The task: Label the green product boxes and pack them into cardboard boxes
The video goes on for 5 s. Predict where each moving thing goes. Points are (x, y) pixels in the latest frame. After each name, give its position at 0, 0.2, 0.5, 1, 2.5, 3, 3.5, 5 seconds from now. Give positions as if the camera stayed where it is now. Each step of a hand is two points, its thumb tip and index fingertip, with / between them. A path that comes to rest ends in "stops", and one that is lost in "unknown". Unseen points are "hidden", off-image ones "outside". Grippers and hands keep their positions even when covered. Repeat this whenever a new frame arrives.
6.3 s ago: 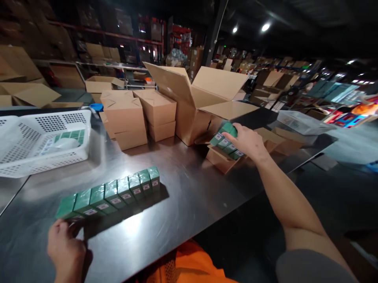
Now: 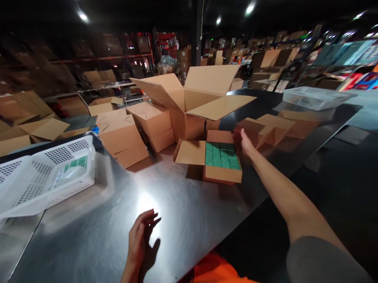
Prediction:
small bunch of green product boxes: (233, 157) (229, 162) (183, 208) hidden hidden hidden hidden hidden
row of labeled green product boxes: (217, 155) (213, 158) (170, 194) (170, 192) hidden hidden hidden hidden
small brown cardboard box: (222, 161) (217, 166) (175, 203) (172, 200) (200, 179) hidden hidden hidden
small tuck-lid cardboard box: (120, 132) (120, 132) (120, 132) (120, 132) (120, 132) (120, 132) (120, 132) (135, 187)
right hand: (237, 128)/(225, 132) (235, 143)/(217, 146) (207, 183)/(198, 191) (181, 193)/(182, 160) (211, 195)/(216, 188) unknown

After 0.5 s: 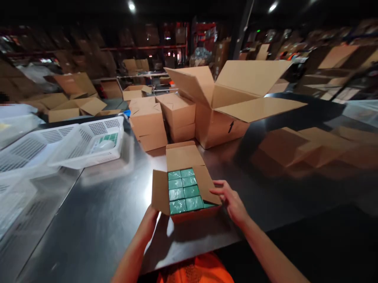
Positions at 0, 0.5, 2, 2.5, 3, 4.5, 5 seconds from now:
small brown cardboard box: (187, 194) (184, 190) (216, 179) hidden hidden hidden hidden
small tuck-lid cardboard box: (147, 119) (147, 119) (147, 119) (147, 119) (147, 119) (152, 170) (121, 209)
left hand: (163, 200)/(168, 194) (171, 203)/(171, 194) unknown
right hand: (223, 185)/(211, 190) (194, 187)/(199, 157) (224, 198)/(231, 193) unknown

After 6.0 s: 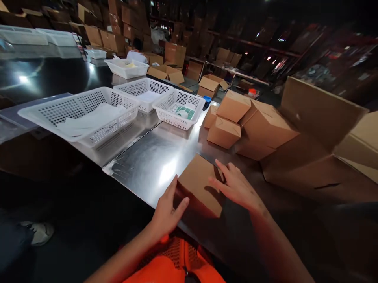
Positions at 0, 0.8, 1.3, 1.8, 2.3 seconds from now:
small tuck-lid cardboard box: (201, 185) (192, 184) (193, 186) (195, 186) (200, 185)
left hand: (186, 198)/(178, 175) (183, 194)/(168, 178) (179, 198)/(171, 172) (180, 199)/(175, 172) (183, 192)/(173, 170)
right hand: (212, 179)/(217, 161) (191, 192)/(192, 167) (185, 201)/(191, 168) (193, 191)/(187, 166) (231, 136)/(230, 134)

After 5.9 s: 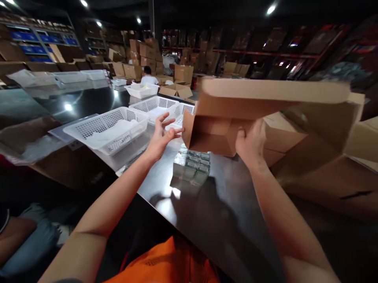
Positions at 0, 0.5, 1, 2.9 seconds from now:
small tuck-lid cardboard box: (217, 130) (201, 113) (190, 107) hidden
left hand: (172, 127)/(168, 114) (164, 164)/(163, 160) (163, 163)/(163, 159) unknown
right hand: (240, 129)/(250, 114) (208, 119)/(206, 119) (187, 106)/(190, 107) unknown

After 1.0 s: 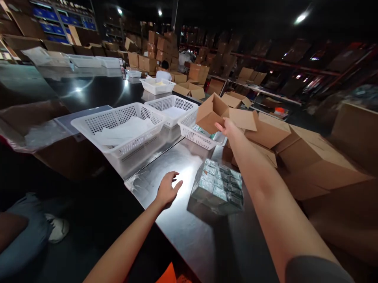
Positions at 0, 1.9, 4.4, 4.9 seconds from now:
small tuck-lid cardboard box: (215, 115) hidden (204, 123) (204, 123)
stack of green labels: hidden hidden (164, 192) (162, 183)
green label pack in clear plastic: hidden hidden (184, 223) (201, 219)

